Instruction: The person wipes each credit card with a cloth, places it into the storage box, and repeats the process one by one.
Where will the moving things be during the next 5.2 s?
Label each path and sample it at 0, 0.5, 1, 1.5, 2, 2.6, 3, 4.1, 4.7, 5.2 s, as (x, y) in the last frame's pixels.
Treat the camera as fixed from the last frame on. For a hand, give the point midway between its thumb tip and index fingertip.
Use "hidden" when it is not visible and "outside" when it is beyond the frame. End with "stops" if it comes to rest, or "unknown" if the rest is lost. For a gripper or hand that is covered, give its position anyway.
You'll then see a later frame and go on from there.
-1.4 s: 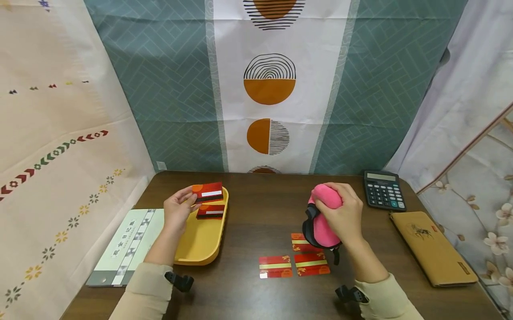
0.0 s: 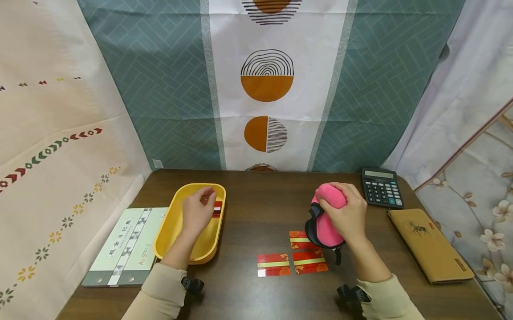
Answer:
pink cleaning cloth with black trim: (328, 216) (333, 217) (337, 219) (336, 220) (338, 220) (339, 221) (339, 222) (336, 223) (330, 220) (311, 219)
red credit card with gold stripe: (303, 240) (303, 240) (303, 240) (304, 242) (302, 240) (290, 235) (281, 230) (275, 229) (282, 205) (287, 201)
left hand: (213, 192) (263, 211) (286, 231) (298, 240) (295, 238) (285, 233) (275, 228) (270, 225) (272, 201) (277, 193)
right hand: (323, 190) (329, 192) (332, 193) (332, 193) (336, 194) (334, 195) (335, 196) (330, 199) (325, 193) (305, 193)

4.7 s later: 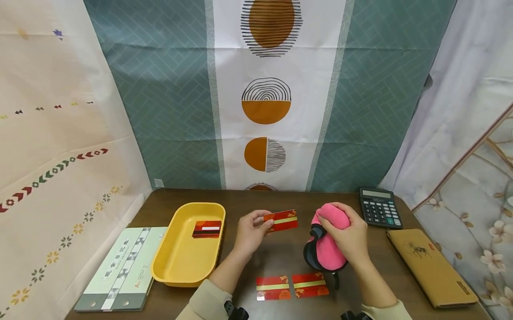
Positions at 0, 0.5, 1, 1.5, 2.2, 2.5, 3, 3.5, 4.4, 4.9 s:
pink cleaning cloth with black trim: (329, 237) (310, 236) (297, 231) (293, 227) (292, 234) (301, 234) (294, 238) (317, 233) (319, 232) (307, 235)
red credit card with gold stripe: (281, 220) (285, 215) (279, 210) (279, 209) (291, 208) (280, 218) (278, 222) (277, 215) (264, 203) (273, 210)
left hand: (271, 218) (276, 210) (282, 211) (280, 210) (278, 213) (269, 214) (273, 219) (262, 211) (254, 208) (259, 211)
right hand: (324, 210) (303, 209) (289, 210) (283, 215) (285, 221) (293, 217) (286, 224) (310, 214) (313, 211) (297, 218)

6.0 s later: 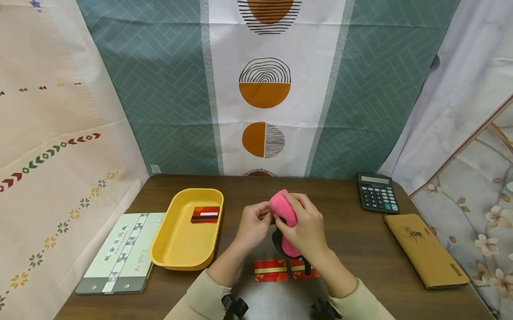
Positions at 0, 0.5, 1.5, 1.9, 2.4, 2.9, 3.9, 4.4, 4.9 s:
pink cleaning cloth with black trim: (286, 222) (287, 222) (311, 218) (313, 219) (315, 221) (314, 222) (319, 222) (321, 225) (323, 227)
red credit card with gold stripe: hidden hidden (260, 196) (232, 189) (200, 192) (204, 206) (204, 215) stops
left hand: (276, 208) (277, 208) (245, 199) (215, 191) (183, 193) (190, 206) (203, 198) (247, 219) (264, 250)
right hand: (278, 204) (281, 202) (304, 197) (305, 198) (307, 201) (307, 202) (311, 203) (314, 206) (316, 208)

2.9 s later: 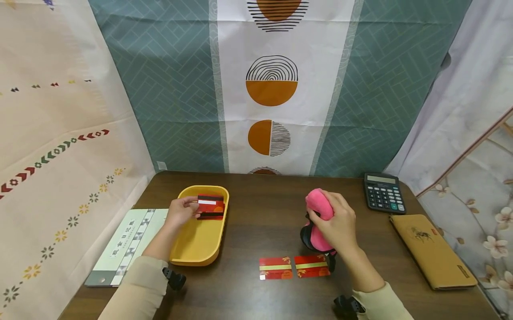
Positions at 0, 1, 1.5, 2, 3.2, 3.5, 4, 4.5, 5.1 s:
pink cleaning cloth with black trim: (320, 220) (324, 221) (327, 224) (328, 226) (330, 227) (330, 226) (330, 226) (329, 225) (315, 221)
red credit card with gold stripe: (276, 268) (276, 268) (276, 268) (276, 268) (274, 263) (275, 262) (271, 259) (268, 249) (277, 204)
left hand: (196, 202) (209, 195) (253, 217) (270, 247) (271, 261) (269, 259) (266, 259) (263, 247) (267, 202)
right hand: (313, 201) (317, 202) (320, 205) (322, 207) (323, 208) (323, 207) (323, 208) (322, 206) (306, 202)

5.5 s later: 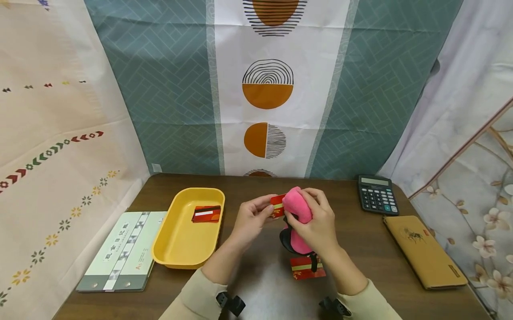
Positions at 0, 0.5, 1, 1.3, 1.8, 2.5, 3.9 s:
pink cleaning cloth with black trim: (298, 220) (302, 218) (303, 220) (288, 224) (312, 218) (318, 220) (288, 224)
red credit card with gold stripe: (279, 206) (283, 206) (283, 207) (282, 206) (280, 204) (276, 200) (298, 197)
left hand: (275, 203) (277, 204) (274, 206) (277, 206) (265, 201) (261, 201) (278, 211)
right hand: (288, 204) (295, 199) (296, 201) (283, 205) (307, 197) (313, 200) (281, 205)

